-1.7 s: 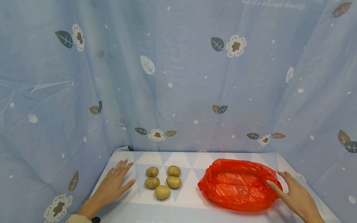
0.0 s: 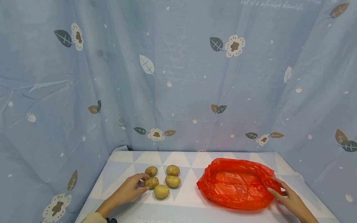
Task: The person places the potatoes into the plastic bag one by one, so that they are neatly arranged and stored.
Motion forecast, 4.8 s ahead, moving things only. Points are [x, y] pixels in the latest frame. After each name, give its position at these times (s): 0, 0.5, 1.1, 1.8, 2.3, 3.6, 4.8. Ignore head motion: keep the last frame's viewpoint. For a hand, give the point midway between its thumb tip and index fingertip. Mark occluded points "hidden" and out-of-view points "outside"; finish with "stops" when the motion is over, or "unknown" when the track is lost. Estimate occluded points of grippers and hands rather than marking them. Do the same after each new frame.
yellow-brown potato: [151, 183] [151, 183] [151, 183] [152, 183] [153, 182] [165, 172] [196, 169]
left hand: [148, 184] [150, 184] [151, 185] [152, 185] [153, 184] [165, 173] [197, 171]

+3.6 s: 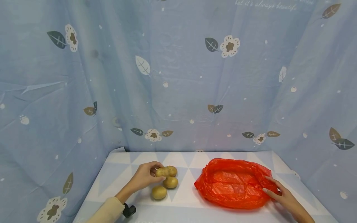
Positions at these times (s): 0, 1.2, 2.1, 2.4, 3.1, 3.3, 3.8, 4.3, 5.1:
yellow-brown potato: [162, 173] [194, 169] [218, 169] [226, 170] [227, 173] [224, 173] [223, 175] [222, 175] [220, 172]
left hand: [163, 173] [194, 171] [219, 171] [226, 172] [226, 174] [225, 175] [223, 176] [223, 175] [211, 168]

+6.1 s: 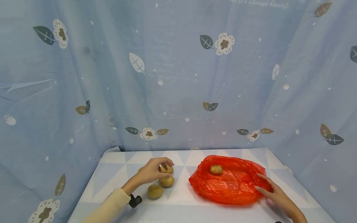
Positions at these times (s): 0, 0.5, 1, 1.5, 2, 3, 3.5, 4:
smooth yellow potato: [155, 191] [155, 191] [155, 191] [156, 192] [156, 191] [159, 187] [164, 182] [169, 176]
left hand: [171, 172] [160, 180] [154, 186] [155, 192] [155, 193] [159, 189] [164, 184] [171, 179]

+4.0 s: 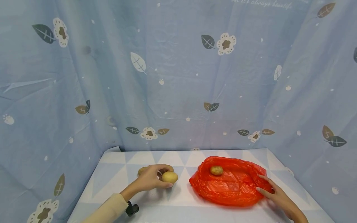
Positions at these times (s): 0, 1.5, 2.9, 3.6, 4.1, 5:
smooth yellow potato: [170, 177] [195, 172] [213, 164] [219, 174] [218, 179] [216, 179]
left hand: [171, 179] [196, 174] [214, 166] [220, 176] [220, 180] [217, 175]

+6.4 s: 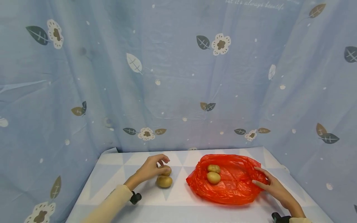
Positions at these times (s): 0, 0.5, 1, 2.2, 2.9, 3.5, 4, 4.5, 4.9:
small yellow-brown potato: [142, 172] [142, 172] [142, 172] [143, 172] [145, 168] [153, 164] [163, 162] [176, 161] [185, 162]
left hand: [168, 166] [155, 168] [144, 169] [143, 174] [145, 169] [154, 165] [165, 163] [177, 162] [187, 163]

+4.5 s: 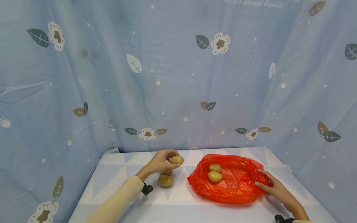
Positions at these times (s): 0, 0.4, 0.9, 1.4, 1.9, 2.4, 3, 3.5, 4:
small yellow-brown potato: [177, 160] [186, 162] [199, 161] [211, 164] [217, 176] [216, 186] stops
left hand: [178, 162] [188, 163] [201, 162] [212, 167] [218, 178] [219, 184] [215, 180] [203, 171] [189, 171]

